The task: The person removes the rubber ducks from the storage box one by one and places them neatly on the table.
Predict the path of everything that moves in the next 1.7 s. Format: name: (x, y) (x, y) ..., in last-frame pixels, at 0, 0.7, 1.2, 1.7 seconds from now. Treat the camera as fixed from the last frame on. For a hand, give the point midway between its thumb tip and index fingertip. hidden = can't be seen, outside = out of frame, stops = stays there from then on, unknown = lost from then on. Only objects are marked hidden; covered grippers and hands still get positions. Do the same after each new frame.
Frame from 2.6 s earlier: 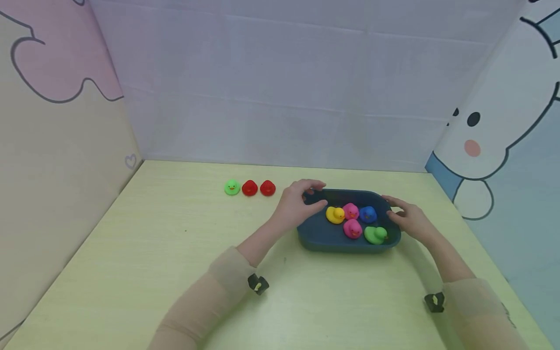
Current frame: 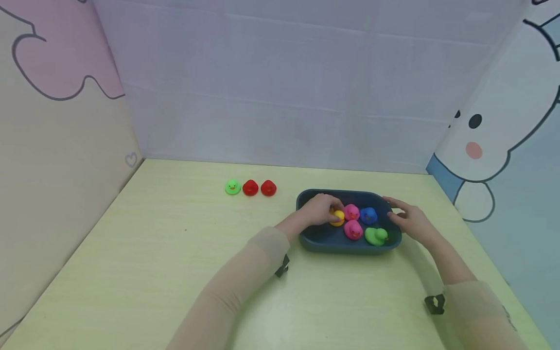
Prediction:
yellow rubber duck: (338, 218) (339, 214) (333, 209) (326, 204)
left hand: (341, 216) (341, 212) (337, 207) (329, 202)

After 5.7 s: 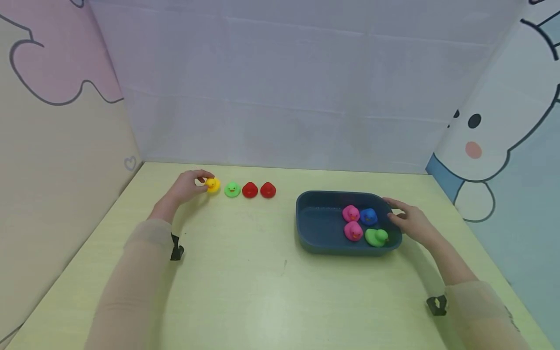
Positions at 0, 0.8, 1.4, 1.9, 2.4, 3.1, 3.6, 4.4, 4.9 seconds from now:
left hand: (209, 182) (210, 184) (212, 178) (220, 172) (236, 173) (266, 178) (297, 190) (339, 210) (354, 218)

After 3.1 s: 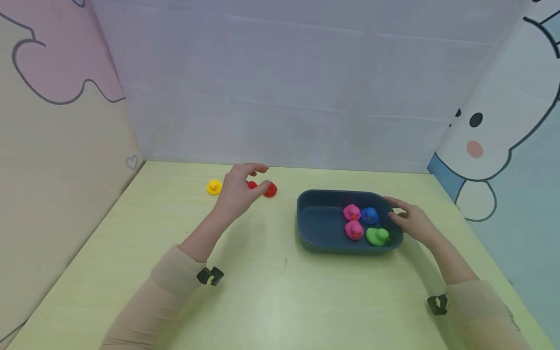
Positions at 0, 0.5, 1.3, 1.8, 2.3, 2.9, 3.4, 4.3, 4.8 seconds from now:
left hand: (267, 176) (298, 188) (340, 209) (355, 217) (359, 222) (359, 229) (358, 231) (356, 224) (353, 221)

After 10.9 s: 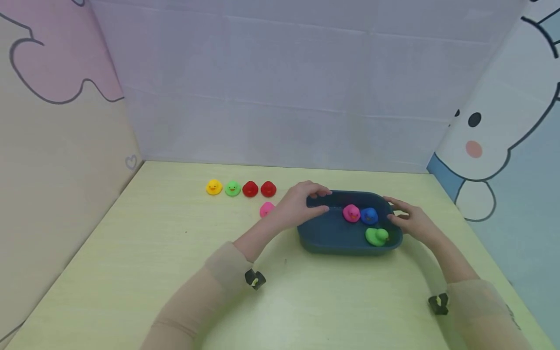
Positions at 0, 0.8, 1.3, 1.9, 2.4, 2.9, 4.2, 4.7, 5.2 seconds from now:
pink rubber duck: (351, 213) (351, 213) (351, 213) (352, 213) (352, 215) (350, 220) (344, 216) (338, 210) (329, 203)

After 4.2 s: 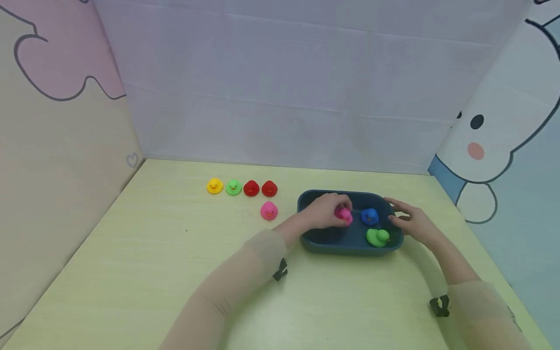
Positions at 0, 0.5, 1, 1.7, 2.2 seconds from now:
pink rubber duck: (345, 217) (338, 210) (330, 203) (307, 195) (286, 190)
left hand: (348, 217) (342, 211) (334, 204) (309, 194) (288, 191)

